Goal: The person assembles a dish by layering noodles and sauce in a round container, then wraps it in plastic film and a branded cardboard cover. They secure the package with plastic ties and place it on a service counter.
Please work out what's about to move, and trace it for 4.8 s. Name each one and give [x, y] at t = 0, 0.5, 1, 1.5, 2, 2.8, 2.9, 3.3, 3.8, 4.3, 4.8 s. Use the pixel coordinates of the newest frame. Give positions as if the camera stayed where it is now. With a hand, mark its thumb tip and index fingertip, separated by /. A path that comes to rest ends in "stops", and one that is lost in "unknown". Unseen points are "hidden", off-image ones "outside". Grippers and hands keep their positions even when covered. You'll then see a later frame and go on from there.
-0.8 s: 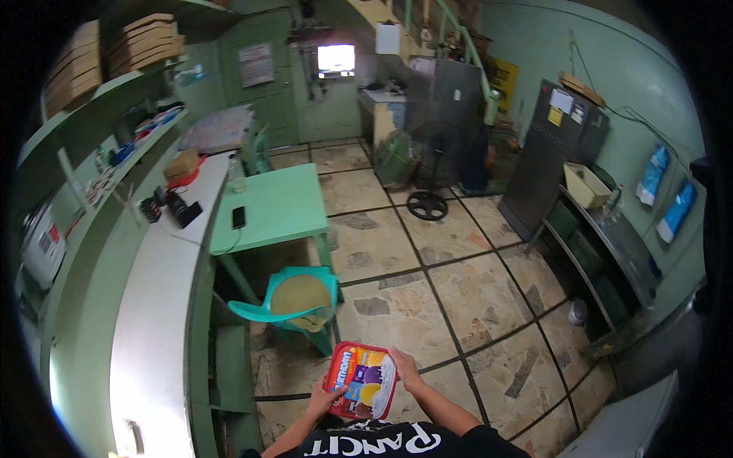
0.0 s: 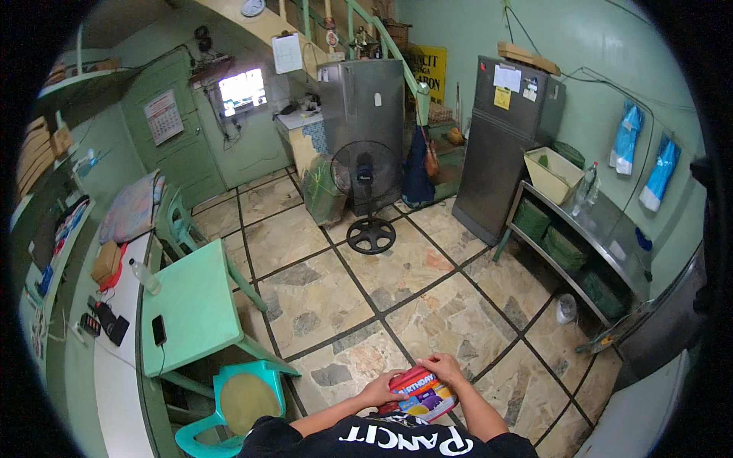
red ice cream tub: [418, 396] [443, 233] [410, 200] [424, 115] [432, 119] [442, 68] [447, 82] [473, 112] [499, 143] [506, 144] [512, 146]
dark gray lower refrigerator door: [487, 180] [487, 180] [487, 180] [487, 180] [487, 180] [494, 160] [495, 152] [499, 179] [504, 171] [506, 166] [506, 148]
left hand: [409, 398]/[403, 372] [401, 321]/[386, 315] [366, 283]/[367, 289] [395, 219]/[393, 222] [397, 200]/[400, 207] [437, 155]/[438, 159] [437, 167]/[438, 172] [462, 194]/[462, 202] [486, 208]/[481, 214] [492, 206]/[489, 211] [446, 225]/[444, 223]
right hand: [420, 362]/[429, 365] [486, 341]/[488, 343] [454, 315]/[457, 318] [463, 295]/[464, 296] [452, 168]/[457, 171] [445, 161]/[448, 157] [453, 154]/[461, 147] [471, 181]/[498, 187] [480, 183]/[501, 184] [471, 178]/[494, 182] [487, 171]/[505, 180]

